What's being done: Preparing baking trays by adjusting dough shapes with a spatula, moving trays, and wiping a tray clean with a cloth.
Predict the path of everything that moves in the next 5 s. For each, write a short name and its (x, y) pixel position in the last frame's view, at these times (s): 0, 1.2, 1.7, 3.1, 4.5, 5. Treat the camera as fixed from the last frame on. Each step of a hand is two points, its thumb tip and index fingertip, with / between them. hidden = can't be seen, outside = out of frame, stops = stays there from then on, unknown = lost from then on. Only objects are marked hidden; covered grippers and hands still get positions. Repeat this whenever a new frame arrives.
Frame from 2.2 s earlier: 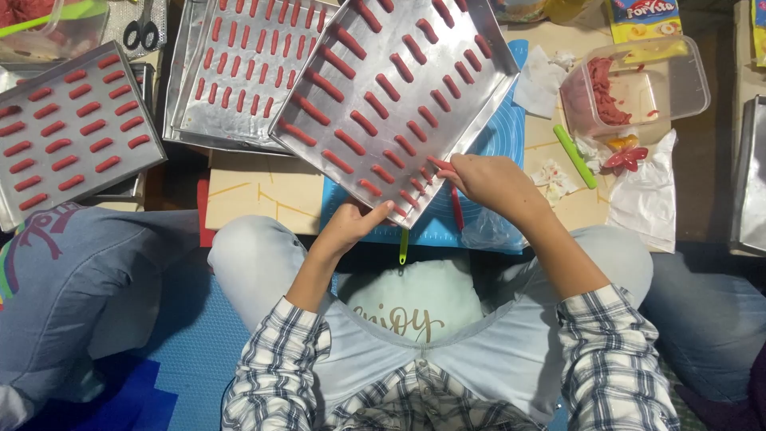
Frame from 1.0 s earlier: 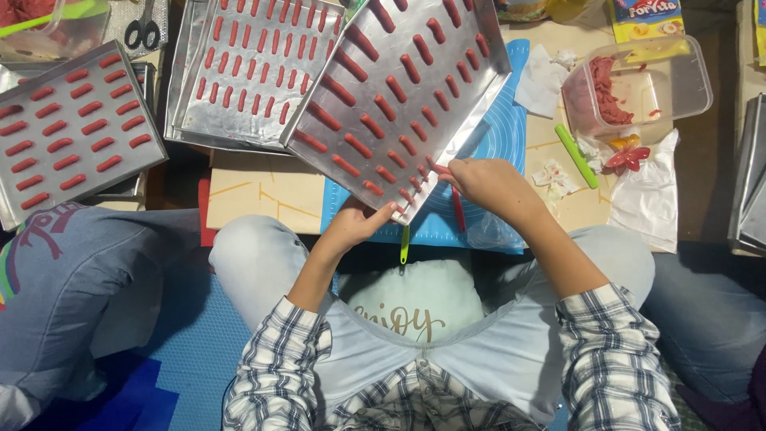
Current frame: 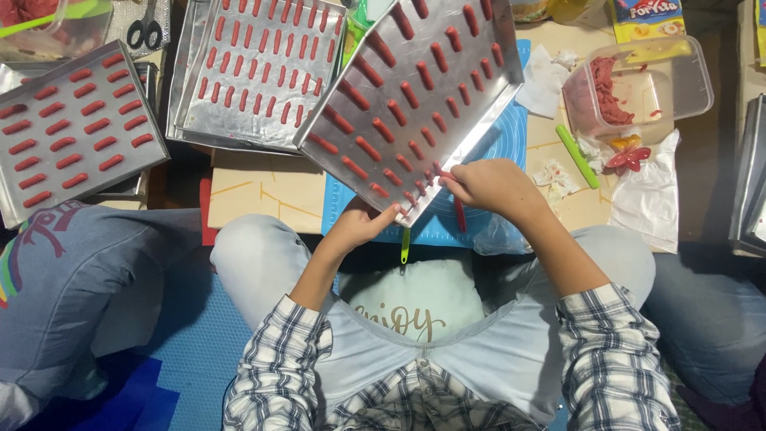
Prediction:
metal baking tray with red dough strips: (410, 103) (396, 105) (394, 104) (394, 100) (426, 102) (408, 101)
piping bag of red dough: (481, 198) (480, 190) (480, 191) (475, 192) (479, 202) (494, 209)
left hand: (401, 209)/(392, 194) (364, 177)/(366, 161) (371, 188)/(368, 165) (371, 191)/(370, 164) (385, 200)/(383, 176) (375, 187)/(373, 163)
right hand: (448, 175)/(468, 191) (446, 164)/(462, 169) (443, 165)/(461, 170) (439, 170)/(457, 175) (441, 177)/(460, 188) (451, 176)/(474, 200)

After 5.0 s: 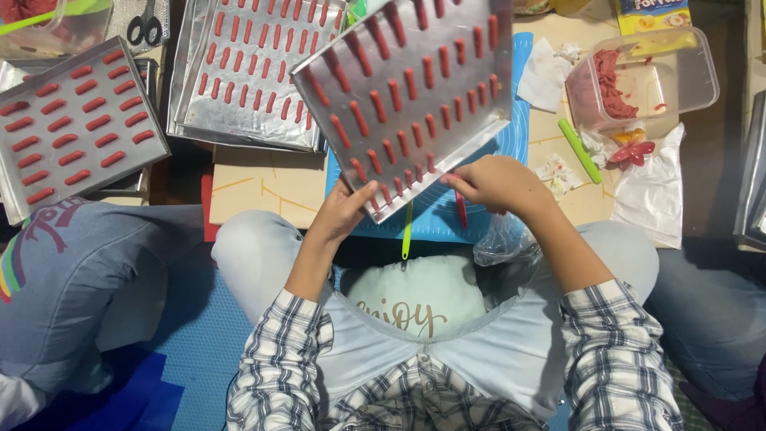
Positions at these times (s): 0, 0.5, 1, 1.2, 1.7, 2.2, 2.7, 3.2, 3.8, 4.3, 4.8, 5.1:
metal baking tray with red dough strips: (407, 102) (360, 89) (358, 88) (355, 86) (350, 84) (348, 85) (348, 87) (350, 87) (353, 89) (364, 90) (377, 94) (379, 95)
piping bag of red dough: (493, 208) (499, 180) (485, 169) (501, 156) (540, 149) (537, 143) (529, 150) (525, 157) (516, 166) (492, 187) (477, 184) (474, 185)
left hand: (374, 187)/(372, 163) (347, 174)/(339, 150) (344, 172)/(336, 147) (340, 170)/(332, 146) (336, 171)/(328, 147) (334, 169)/(327, 146) (333, 170)/(327, 146) (333, 172)/(326, 148) (334, 173)/(328, 150) (342, 180)/(336, 154) (350, 186)/(344, 158) (350, 187)/(345, 157)
right hand: (450, 175)/(473, 200) (475, 160)/(486, 148) (473, 172)/(498, 153) (487, 163)/(505, 153) (546, 113)/(525, 129) (555, 106)/(532, 122) (565, 107)/(544, 140) (556, 113)/(532, 141) (534, 125)/(515, 150) (466, 155)/(482, 159) (450, 157)/(468, 163) (449, 157)/(465, 163)

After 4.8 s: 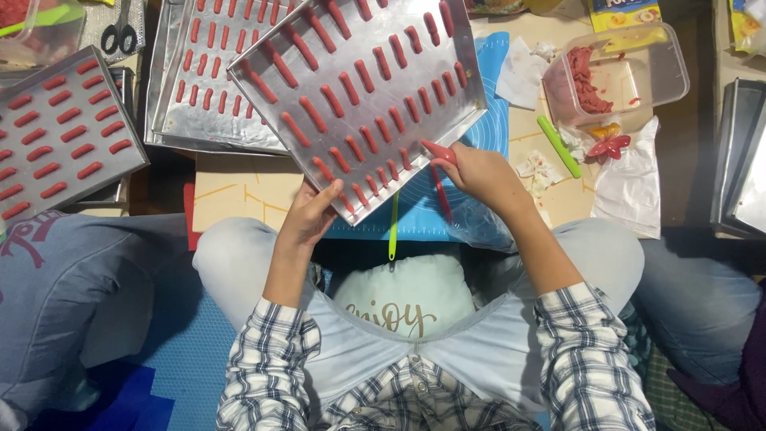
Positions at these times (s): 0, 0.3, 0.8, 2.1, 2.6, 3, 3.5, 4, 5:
metal baking tray with red dough strips: (361, 96) (364, 97) (362, 96) (366, 94) (384, 95) (357, 93) (364, 96) stops
right hand: (436, 157)/(455, 162) (435, 157)/(452, 162) (437, 155)/(451, 162) (433, 164)/(450, 167) (435, 161)/(455, 175) (444, 164)/(469, 180) (453, 145)/(469, 158) (450, 148)/(466, 151) (448, 151)/(464, 155)

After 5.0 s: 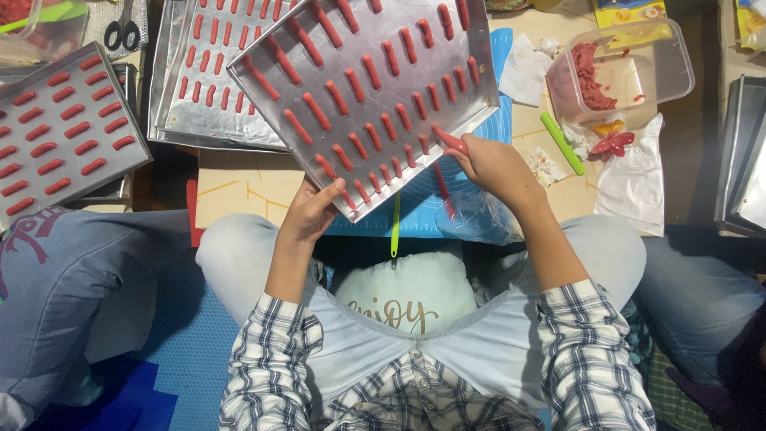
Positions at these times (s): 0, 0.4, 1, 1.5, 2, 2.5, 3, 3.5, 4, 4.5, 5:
metal baking tray with red dough strips: (366, 96) (366, 95) (376, 93) (390, 94) (365, 91) (373, 94) (372, 95) (372, 94) (370, 95) (373, 94) (391, 95)
right hand: (449, 148)/(465, 153) (449, 151)/(465, 154) (449, 153)/(463, 159) (447, 158)/(469, 170) (461, 152)/(476, 160) (456, 143)/(475, 150) (458, 143)/(476, 146) (458, 143)/(475, 144) (457, 146)/(473, 151) (454, 148)/(470, 154) (452, 152)/(471, 162)

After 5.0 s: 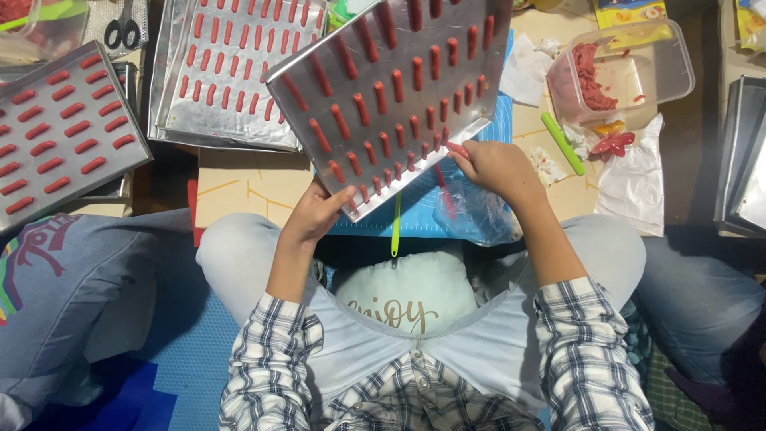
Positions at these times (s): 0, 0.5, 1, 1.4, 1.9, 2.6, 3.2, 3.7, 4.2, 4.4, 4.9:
metal baking tray with red dough strips: (393, 96) (355, 89) (379, 97) (380, 98) (378, 98) (374, 98) (384, 97) (393, 98) (367, 93) (376, 95) (378, 96)
piping bag of red dough: (475, 182) (493, 184) (484, 171) (482, 172) (481, 173) (478, 173) (478, 176) (484, 182) (494, 170) stops
left hand: (351, 192)/(347, 160) (333, 178)/(328, 150) (342, 184)/(338, 156) (343, 185)/(340, 158) (342, 185)/(338, 156) (341, 188)/(336, 157) (346, 192)/(341, 158) (352, 186)/(348, 158) (337, 183)/(333, 154) stops
right hand: (454, 153)/(472, 163) (465, 152)/(484, 164) (465, 142)/(481, 150) (462, 142)/(480, 149) (461, 142)/(478, 148) (463, 144)/(475, 150) (463, 145)/(475, 156) (460, 151)/(480, 169) (481, 134)/(494, 144) (474, 133)/(490, 142) (478, 132)/(492, 137)

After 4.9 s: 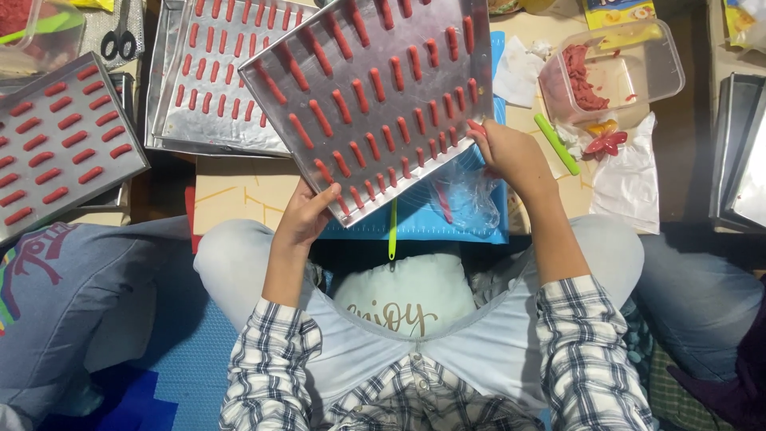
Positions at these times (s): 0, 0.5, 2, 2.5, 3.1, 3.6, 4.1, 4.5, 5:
metal baking tray with red dough strips: (371, 99) (372, 100) (383, 103) (373, 101) (341, 91) (345, 93) (351, 95) (358, 97) (363, 99)
piping bag of red dough: (487, 168) (484, 168) (478, 174) (485, 180) (492, 176) (504, 175) (493, 170) (493, 174) (488, 175)
left hand: (336, 191)/(332, 161) (338, 192)/(332, 163) (341, 196)/(336, 163) (337, 185)/(331, 157) (321, 181)/(310, 151) (321, 181)/(312, 151) (325, 183)/(317, 153) (330, 186)/(322, 154) (332, 186)/(327, 155)
right hand: (472, 133)/(486, 138) (469, 134)/(484, 140) (465, 144)/(477, 155) (465, 145)/(480, 162) (492, 155)/(494, 141) (500, 129)/(508, 140) (489, 128)/(494, 143) (483, 134)/(492, 145) (473, 134)/(483, 143)

